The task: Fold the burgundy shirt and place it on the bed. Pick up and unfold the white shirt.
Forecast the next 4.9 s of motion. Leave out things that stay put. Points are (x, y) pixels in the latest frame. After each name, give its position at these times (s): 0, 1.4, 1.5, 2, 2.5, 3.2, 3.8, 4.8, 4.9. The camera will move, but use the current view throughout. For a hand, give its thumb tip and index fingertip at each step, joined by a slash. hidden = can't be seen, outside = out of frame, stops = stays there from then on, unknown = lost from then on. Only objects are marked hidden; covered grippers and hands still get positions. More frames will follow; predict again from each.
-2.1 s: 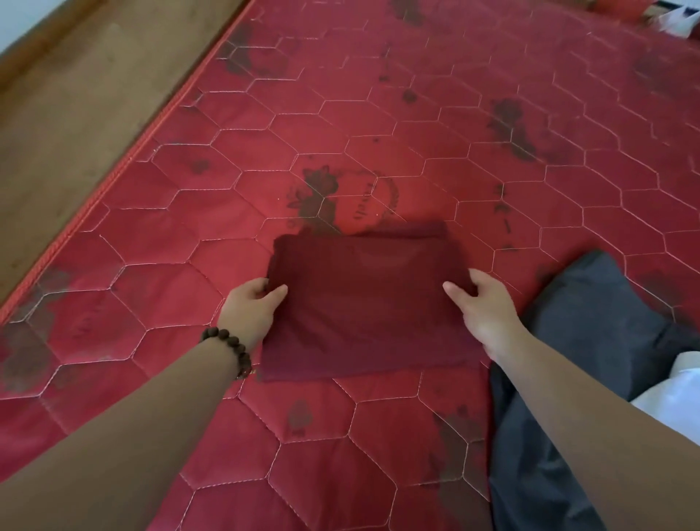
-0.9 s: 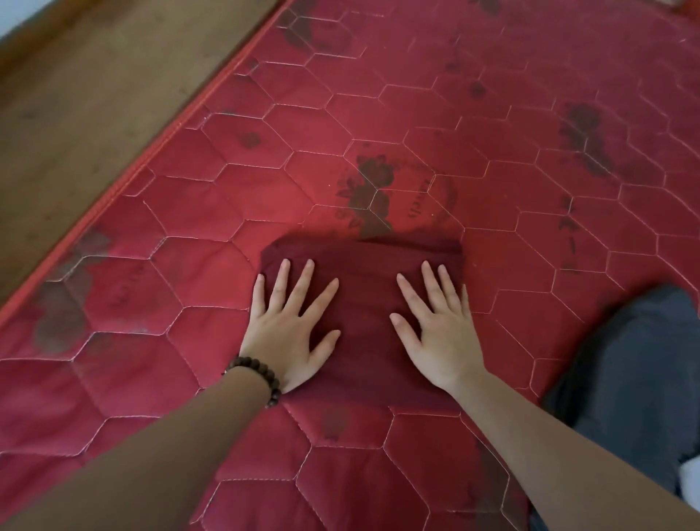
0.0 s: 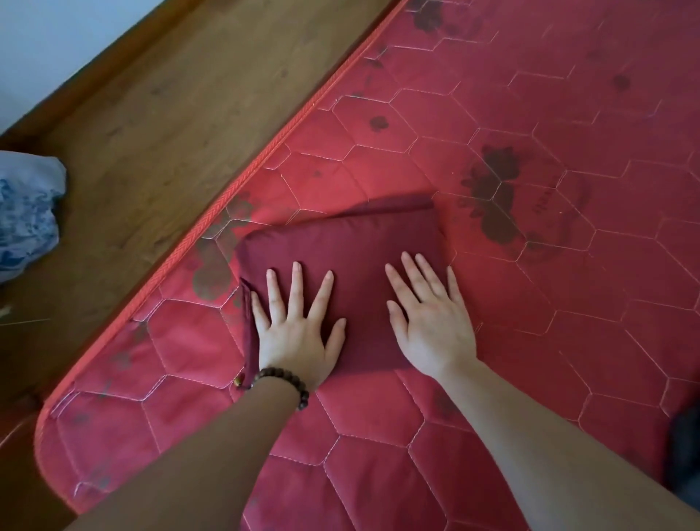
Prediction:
burgundy shirt: (348, 293) (321, 258) (321, 258) (321, 258) (321, 258) (321, 258) (321, 258) hidden hidden
left hand: (342, 318)/(326, 274) outside outside outside outside outside unknown
right hand: (394, 302)/(394, 270) outside outside outside outside outside unknown

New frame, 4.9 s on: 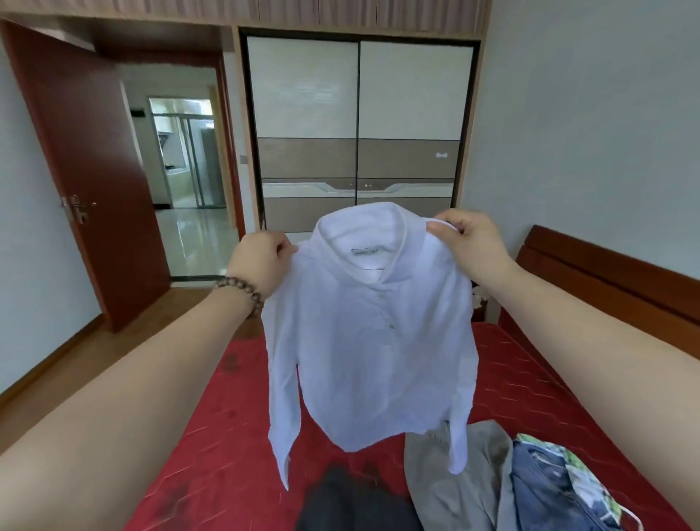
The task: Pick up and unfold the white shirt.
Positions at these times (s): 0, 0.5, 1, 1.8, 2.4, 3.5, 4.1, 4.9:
white button-up shirt: (374, 339) (460, 368) (536, 369) (460, 368) (468, 378) (498, 360) (468, 359) (469, 360)
left hand: (285, 243)/(283, 254) (429, 316)/(421, 288) (440, 223)/(419, 246) (434, 187)/(421, 204) (402, 258)/(396, 262) (498, 239)/(469, 258) (471, 258)/(466, 259) (440, 286)/(421, 295)
right hand: (428, 225)/(428, 236) (472, 213)/(471, 224) (633, 181)/(635, 204) (601, 271)/(592, 288) (547, 267)/(540, 268) (508, 232)/(526, 266) (533, 220)/(527, 216) (476, 231)/(479, 221)

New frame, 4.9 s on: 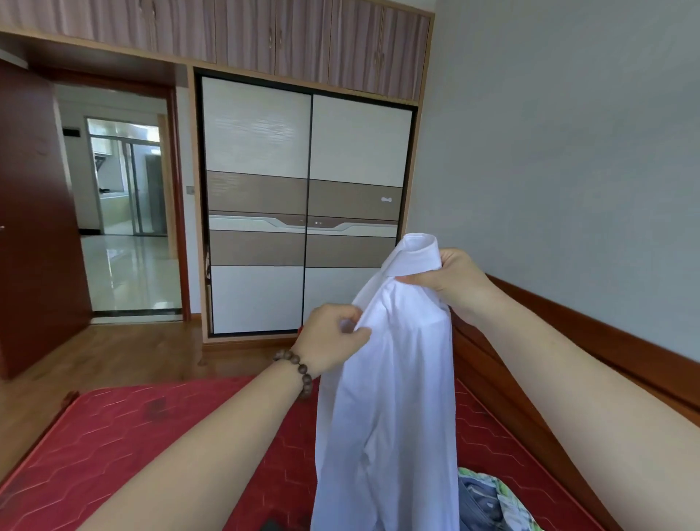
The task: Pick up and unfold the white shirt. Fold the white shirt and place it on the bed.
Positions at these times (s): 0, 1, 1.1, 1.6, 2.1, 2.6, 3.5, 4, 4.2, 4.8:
white button-up shirt: (388, 400) (280, 413) (263, 414) (181, 458) (171, 440) (114, 443) (94, 363) outside outside outside
left hand: (368, 329)/(350, 338) (269, 317)/(264, 336) (246, 325)/(242, 345) (97, 382)/(73, 409) (52, 507)/(50, 511) outside outside outside outside outside
right hand: (396, 281)/(401, 271) (369, 280)/(362, 286) (349, 299)/(341, 297) (208, 295)/(207, 292) (130, 278)/(127, 271) (159, 281)/(168, 279) (120, 279)/(124, 277) outside outside outside

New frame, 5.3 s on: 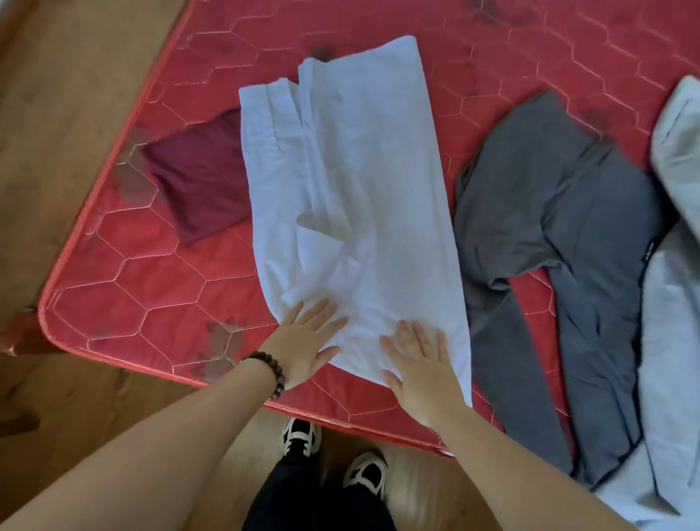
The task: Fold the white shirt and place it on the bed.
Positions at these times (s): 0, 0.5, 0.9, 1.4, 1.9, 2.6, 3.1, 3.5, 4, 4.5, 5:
white button-up shirt: (361, 214) (361, 214) (362, 194) (365, 186) (344, 186) (335, 222) (300, 223) (298, 210) (337, 227) (332, 225) (294, 227)
left hand: (341, 345)/(345, 312) (246, 188)/(246, 168) (258, 147)/(264, 130) (278, 123)/(288, 114) (187, 115)/(184, 76) (67, 262)/(35, 231) (68, 228)/(87, 221) (134, 67)/(155, 52) (175, 301)/(198, 276) (145, 288)/(192, 263) (120, 297)/(116, 244)
right hand: (386, 364)/(389, 344) (309, 227)/(306, 203) (270, 178)/(282, 150) (261, 151)/(283, 124) (230, 191)/(258, 146) (238, 302)/(253, 257) (170, 294)/(216, 266) (233, 185)/(230, 199) (245, 316)/(248, 283) (257, 323)/(271, 311) (185, 312)/(196, 283)

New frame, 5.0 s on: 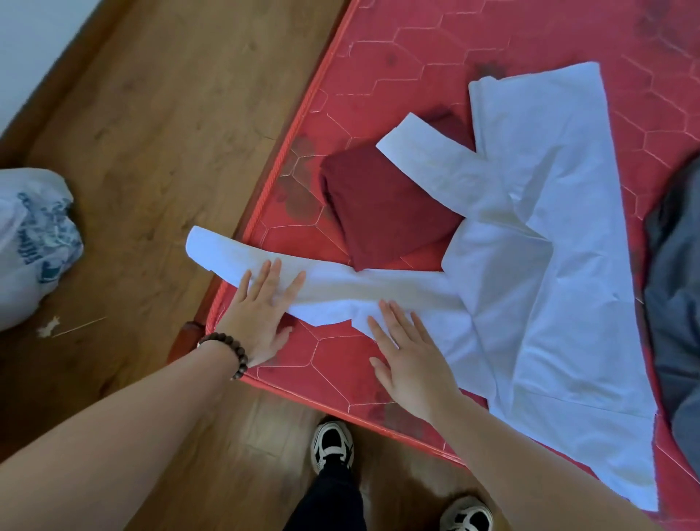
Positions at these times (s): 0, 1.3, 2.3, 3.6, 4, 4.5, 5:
burgundy shirt: (388, 197) (388, 197) (388, 170) (397, 172) stops
white button-up shirt: (547, 279) (488, 253) (513, 250) (513, 250) (513, 250) (534, 256) (564, 247)
left hand: (291, 324)/(298, 268) (231, 284)/(242, 267) (340, 232)/(341, 198) (297, 247)/(281, 216) (344, 291)/(336, 260) (471, 224)/(491, 179) (341, 159)/(358, 144)
right hand: (375, 351)/(375, 316) (357, 313)/(368, 284) (363, 251)/(378, 224) (302, 286)/(315, 255) (367, 304)/(386, 278) (509, 223)/(502, 213) (405, 251)/(392, 221)

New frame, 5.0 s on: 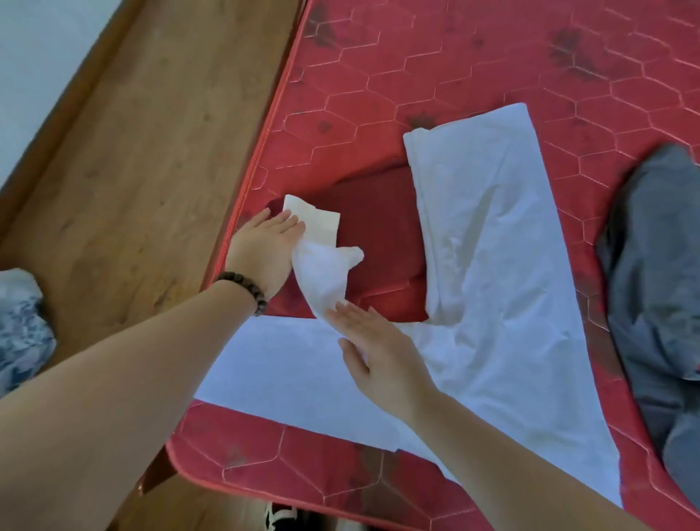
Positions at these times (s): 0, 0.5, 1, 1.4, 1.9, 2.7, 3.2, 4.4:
white button-up shirt: (498, 317) (466, 341) (477, 338) (487, 331) (487, 321) (487, 321) (491, 312) (486, 271)
left hand: (277, 243)/(293, 224) (151, 361)/(172, 343) (188, 355)/(199, 314) (177, 352)/(186, 313) (211, 390)/(200, 334) (444, 335)/(418, 306) (431, 291)/(423, 302) (467, 183)/(451, 152)
right hand: (345, 337)/(330, 305) (338, 405)/(320, 345) (331, 400)/(341, 352) (394, 433)/(382, 369) (372, 439)/(373, 403) (488, 355)/(485, 320) (561, 318)/(555, 283) (478, 192)/(480, 170)

